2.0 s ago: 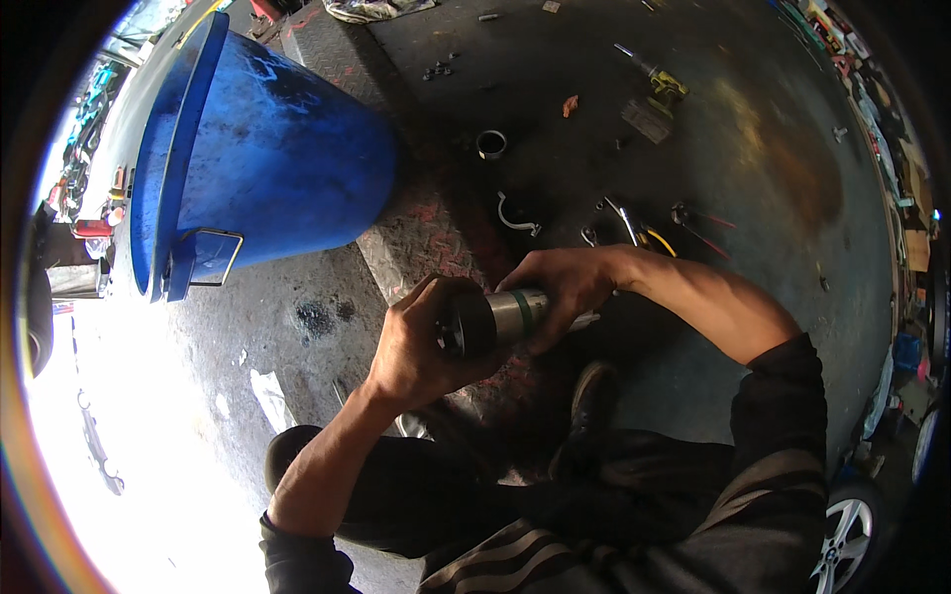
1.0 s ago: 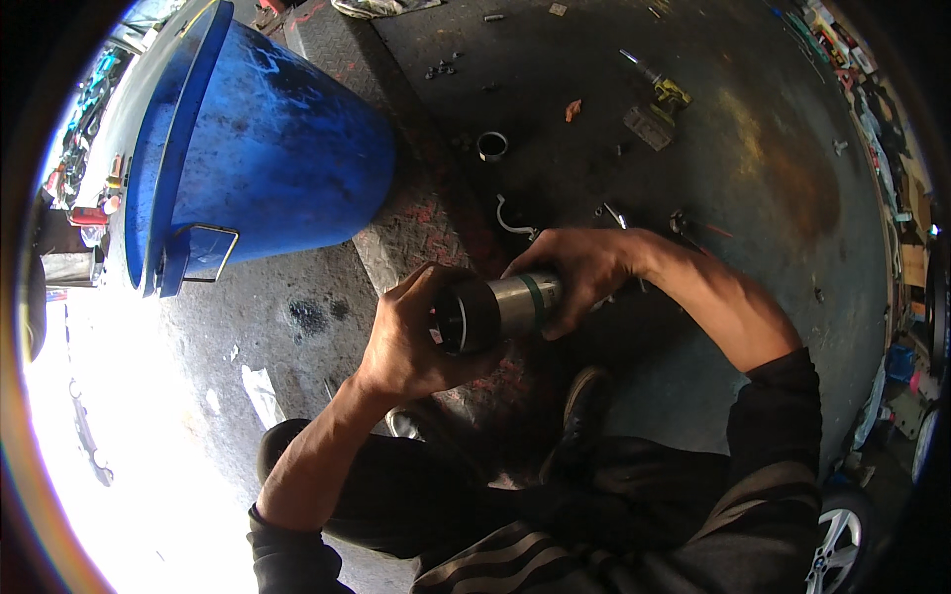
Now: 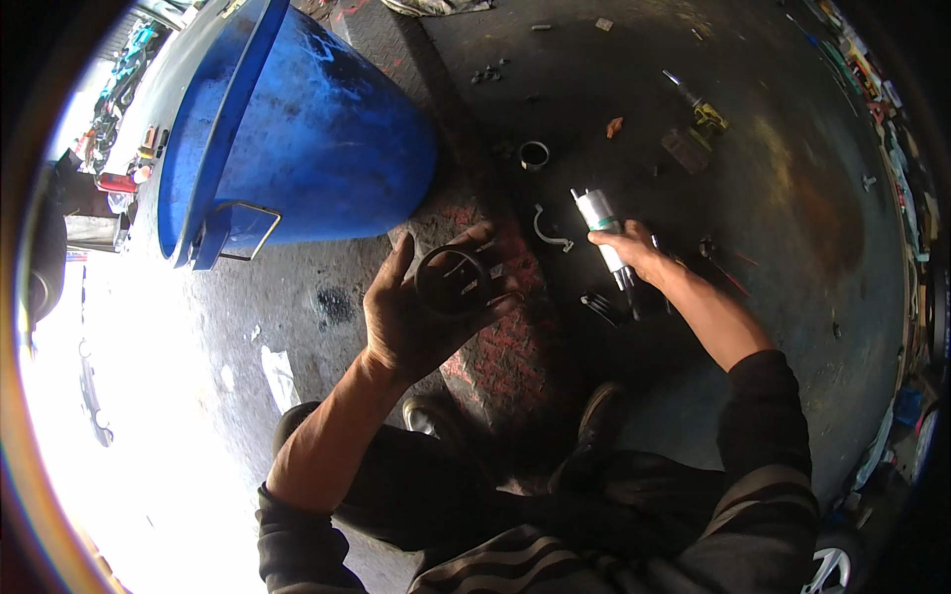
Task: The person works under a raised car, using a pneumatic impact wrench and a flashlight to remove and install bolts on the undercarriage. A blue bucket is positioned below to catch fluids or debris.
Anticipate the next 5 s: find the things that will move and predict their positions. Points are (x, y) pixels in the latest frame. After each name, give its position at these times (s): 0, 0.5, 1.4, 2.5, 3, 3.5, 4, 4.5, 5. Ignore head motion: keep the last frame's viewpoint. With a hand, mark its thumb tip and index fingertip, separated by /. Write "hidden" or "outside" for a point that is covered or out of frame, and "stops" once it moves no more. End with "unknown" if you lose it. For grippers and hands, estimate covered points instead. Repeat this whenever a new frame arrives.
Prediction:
silver fuel filter with green band: (605, 233) (602, 233) (583, 240) stops
black rubber sleeve: (453, 282) (496, 309) (572, 211) (566, 233) (548, 255) (562, 237) hidden hidden hidden
left hand: (394, 224)/(489, 224) (505, 291)/(513, 286) (583, 231)/(568, 181) (554, 218)/(563, 219) (563, 237)/(591, 260) (561, 252)/(579, 243) (372, 461)/(405, 385) unknown
right hand: (592, 237)/(605, 234) (583, 234)/(606, 233) (615, 201)/(595, 191) (601, 253)/(579, 243) (552, 316)/(601, 195) (558, 276)/(590, 188) (541, 283)/(541, 231) unknown

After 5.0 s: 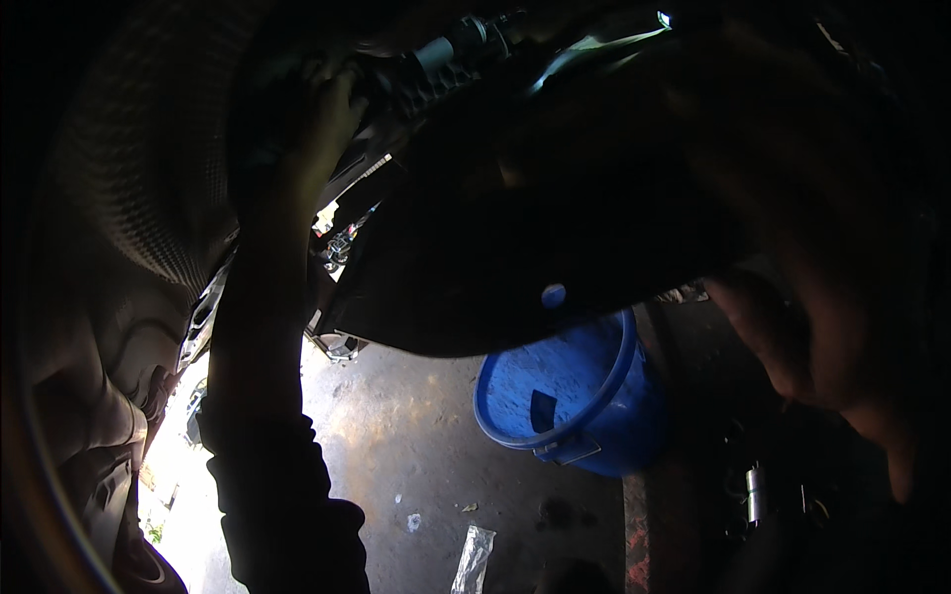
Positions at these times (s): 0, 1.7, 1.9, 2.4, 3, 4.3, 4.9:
black plastic underbody panel: (520, 223) (486, 228) (536, 225) (520, 250) stops
silver fuel filter with black sleeves: (434, 55) (434, 55) (434, 55) (433, 66) (440, 73) (448, 53) (458, 47)
left hand: (363, 96)/(353, 71) (365, 102)/(360, 69) (369, 101)/(365, 69) (364, 100)/(361, 77) (360, 103)/(362, 86) (372, 92)/(358, 57) (326, 79)/(316, 65)
right hand: (735, 374)/(741, 309) (570, 226)/(558, 135) (484, 150)/(480, 95) (426, 109)/(428, 50) (454, 106)/(437, 57) (455, 67)/(422, 39) (454, 77)/(428, 40)

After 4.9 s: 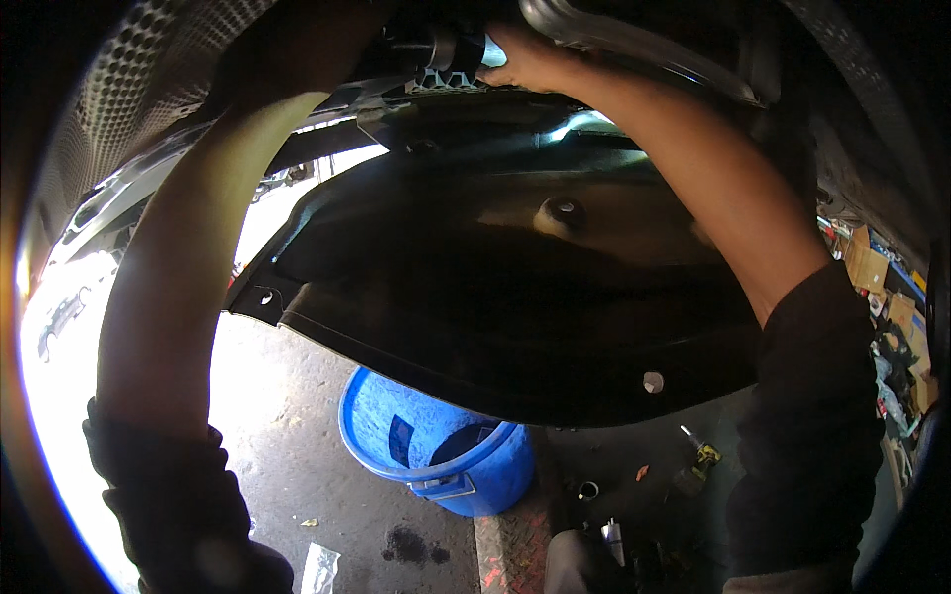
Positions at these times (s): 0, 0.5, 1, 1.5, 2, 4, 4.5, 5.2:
yellow-handled pliers: hidden hidden (674, 561) (674, 561) (674, 561) (674, 561) (711, 551) (775, 526)
silver fuel filter with black sleeves: (489, 52) (489, 49) (491, 49) (491, 48) (465, 49) hidden hidden (500, 51)
left hand: outside (414, 9)/outside (392, 18)/(382, 4) (408, 44)/(402, 32) (423, 27)/(437, 25) (416, 327)/(427, 266) (391, 273)/(394, 227) (376, 54)/(377, 18)
right hand: (461, 76)/(462, 29) (462, 79)/(470, 32) (467, 80)/(470, 35) (473, 83)/(470, 27) (447, 87)/(451, 5) (713, 502)/(717, 493) (661, 569)/(672, 557) (741, 530)/(757, 508)

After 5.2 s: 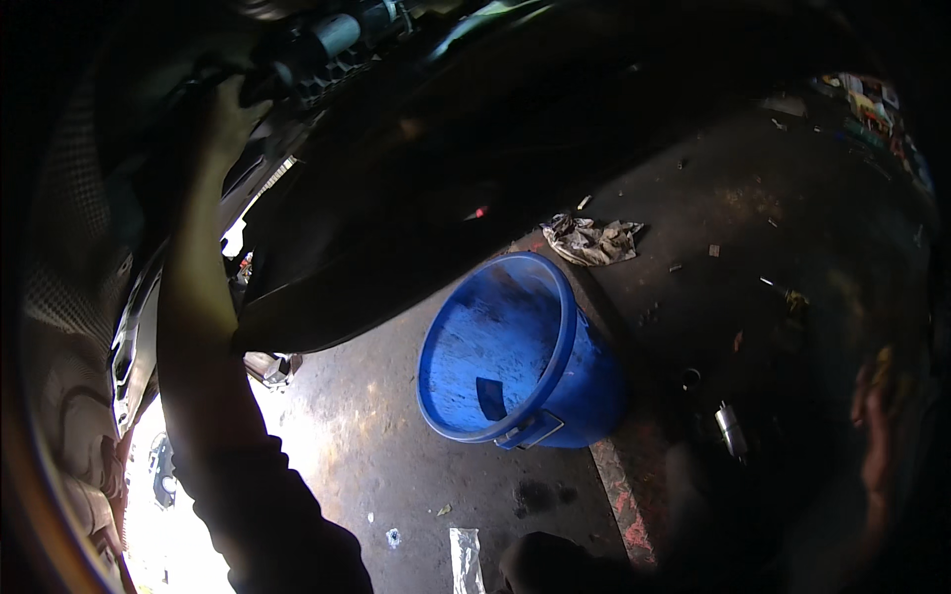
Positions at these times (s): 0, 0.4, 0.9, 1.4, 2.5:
yellow-handled pliers: (877, 383) (777, 260) (356, 85) (359, 98) (340, 111)
left hand: (263, 100)/(244, 75) (281, 86)/(255, 58) (272, 82)/(247, 64) (269, 85)/(251, 75) (256, 77)/(254, 88)

